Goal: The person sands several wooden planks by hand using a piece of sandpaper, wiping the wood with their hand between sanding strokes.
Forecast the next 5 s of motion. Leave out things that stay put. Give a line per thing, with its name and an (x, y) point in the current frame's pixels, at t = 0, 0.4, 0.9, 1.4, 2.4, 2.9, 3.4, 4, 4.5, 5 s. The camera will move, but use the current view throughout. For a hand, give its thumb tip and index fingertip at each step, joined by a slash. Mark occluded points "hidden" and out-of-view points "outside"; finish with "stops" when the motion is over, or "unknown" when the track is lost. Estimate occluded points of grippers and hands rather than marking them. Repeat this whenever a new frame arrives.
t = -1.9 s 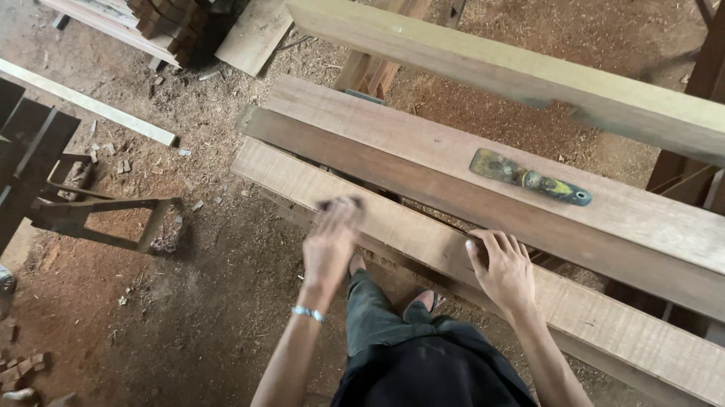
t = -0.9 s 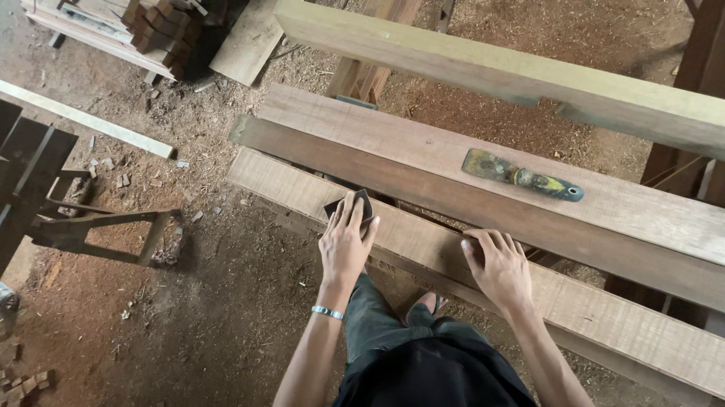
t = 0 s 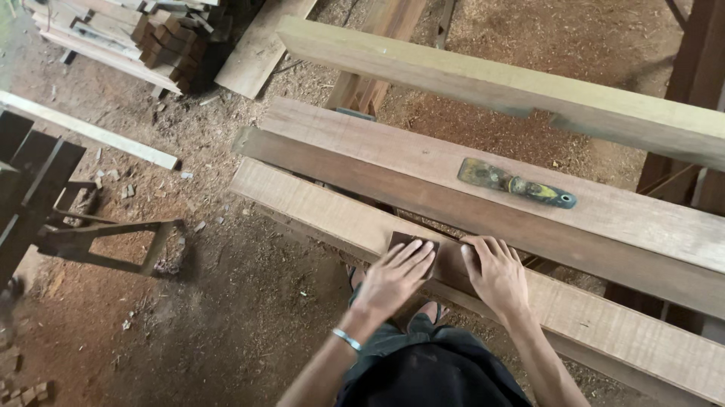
dark folded sandpaper: (413, 252) (386, 221) (355, 224) (344, 229) (347, 209) (333, 212) (332, 217) (379, 223) (328, 201) (273, 190)
left hand: (412, 262)/(428, 248) (405, 239)/(406, 220) (376, 235)/(379, 223) (362, 248)/(352, 226) (371, 218)/(365, 205) (363, 223)/(362, 201) (357, 228)/(361, 220) (393, 237)/(403, 226) (355, 205)/(349, 195) (297, 189)/(289, 178)
right hand: (464, 248)/(468, 240) (442, 266)/(463, 232) (439, 286)/(463, 231) (439, 289)/(463, 233) (440, 290)/(464, 234) (441, 290)/(464, 234) (442, 289)/(467, 233) (446, 287)/(469, 230) stops

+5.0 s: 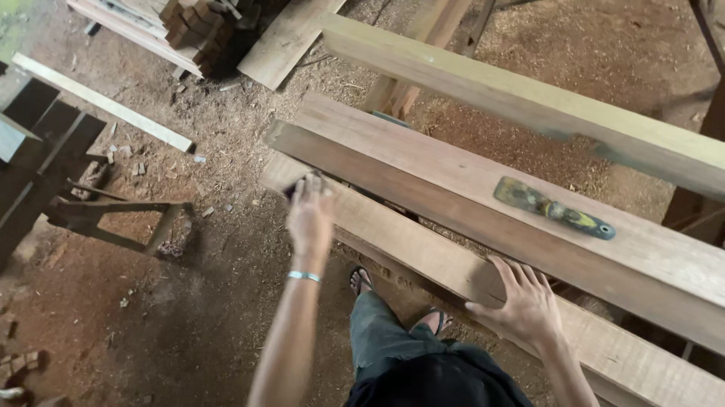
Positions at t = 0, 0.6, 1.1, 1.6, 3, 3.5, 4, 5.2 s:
dark folded sandpaper: (304, 188) (289, 199) (254, 185) (266, 180) (358, 219) (310, 195) (280, 182) (347, 202)
left hand: (328, 190)/(320, 178) (316, 211)/(310, 192) (283, 196)/(273, 179) (290, 195)/(291, 184) (351, 226)/(357, 213) (326, 214)/(320, 194) (299, 191)/(295, 180) (353, 222)/(358, 205)
right hand: (466, 309)/(495, 252) (493, 268)/(509, 262) (511, 269)/(523, 269) (513, 266)/(527, 265) (522, 267)/(538, 269) (527, 273)/(545, 275) (536, 272)/(552, 274) (546, 266)/(562, 267)

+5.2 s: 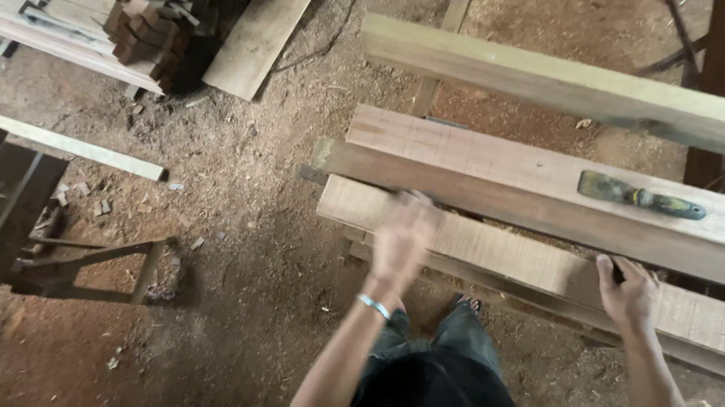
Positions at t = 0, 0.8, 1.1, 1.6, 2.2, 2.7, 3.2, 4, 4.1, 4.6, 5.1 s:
dark folded sandpaper: (413, 203) (384, 220) (382, 202) (360, 195) (380, 208) (362, 204) (345, 207) (325, 201) (354, 209) (359, 218) (335, 214)
left hand: (423, 225)/(425, 207) (381, 235)/(391, 221) (391, 220)/(394, 204) (375, 218)/(378, 199) (389, 228)/(389, 205) (378, 228)/(375, 207) (360, 229)/(354, 207) (342, 214)/(347, 196) (367, 225)/(364, 203) (373, 231)/(374, 213) (350, 236)/(348, 220)
right hand: (601, 258)/(611, 258) (594, 265)/(605, 267) (591, 268)/(604, 270) (595, 268)/(601, 271) (583, 270)/(594, 271) (591, 274)/(597, 274) (586, 270)/(592, 273) (587, 271)/(593, 275) (585, 271)/(593, 276) (576, 274)/(582, 275) (562, 279)/(565, 283)

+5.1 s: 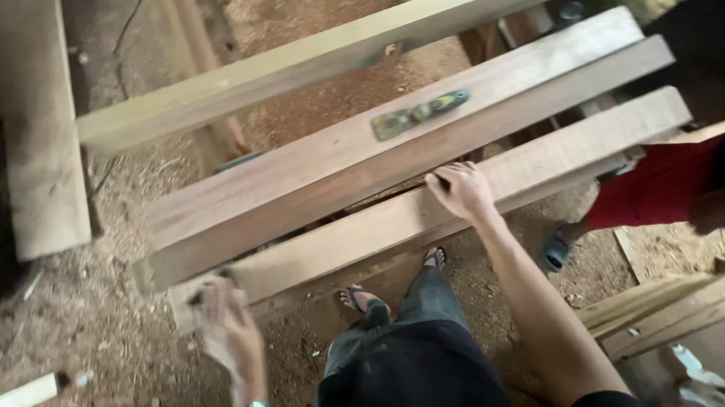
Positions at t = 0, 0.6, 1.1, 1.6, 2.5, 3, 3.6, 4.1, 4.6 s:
dark folded sandpaper: (214, 291) (270, 261) (467, 223) (552, 211) (557, 210) (524, 179) (565, 149) (511, 181) (554, 160)
left hand: (245, 295)/(232, 284) (284, 272)/(271, 258) (484, 208)/(465, 205) (529, 221)/(520, 210) (520, 197)/(513, 186) (431, 244)/(401, 196) (428, 245)/(397, 198) stops
right hand: (428, 178)/(436, 176) (428, 195)/(428, 187) (472, 214)/(448, 211) (508, 187)/(498, 187) (562, 207)/(542, 196) (505, 198)/(501, 187) (552, 164)/(558, 141) (494, 210)/(498, 167) (539, 177)/(533, 155)

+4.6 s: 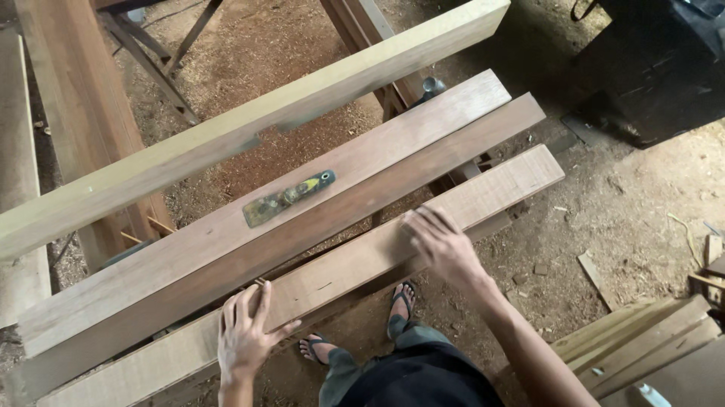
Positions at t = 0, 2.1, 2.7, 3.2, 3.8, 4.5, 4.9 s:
dark folded sandpaper: (423, 223) (450, 228) (454, 223) (466, 218) (471, 228) (547, 167) (503, 193)
left hand: (300, 327)/(266, 283) (299, 328)/(268, 294) (298, 327)/(276, 297) (298, 321)/(270, 288) (265, 309)/(270, 288) (299, 323)/(269, 293) (294, 322)/(267, 294)
right hand: (410, 241)/(402, 220) (451, 225)/(444, 218) (458, 229)/(452, 211) (457, 222)/(455, 212) (482, 239)/(467, 229) (543, 164)/(534, 157) (501, 207)/(496, 189)

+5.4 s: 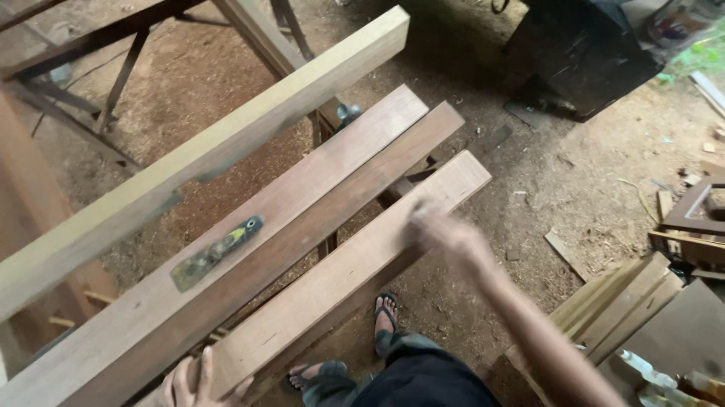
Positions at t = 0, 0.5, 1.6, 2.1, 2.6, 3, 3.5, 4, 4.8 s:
dark folded sandpaper: (424, 216) (446, 190) (467, 166) (417, 224) (423, 217) (465, 155) (471, 154) (473, 162) (476, 179)
left hand: (245, 373)/(207, 348) (246, 371)/(207, 346) (242, 373)/(218, 344) (337, 298)/(334, 264) (353, 277)/(359, 248) (407, 243)/(410, 209) (418, 239)/(423, 206) stops
right hand: (410, 216)/(412, 212) (450, 203)/(446, 187) (453, 174)/(463, 157) (404, 239)/(413, 216) (408, 232)/(421, 210) (450, 166)/(465, 148) (464, 169)/(475, 146) (456, 176)/(472, 158) (474, 192)/(480, 165)

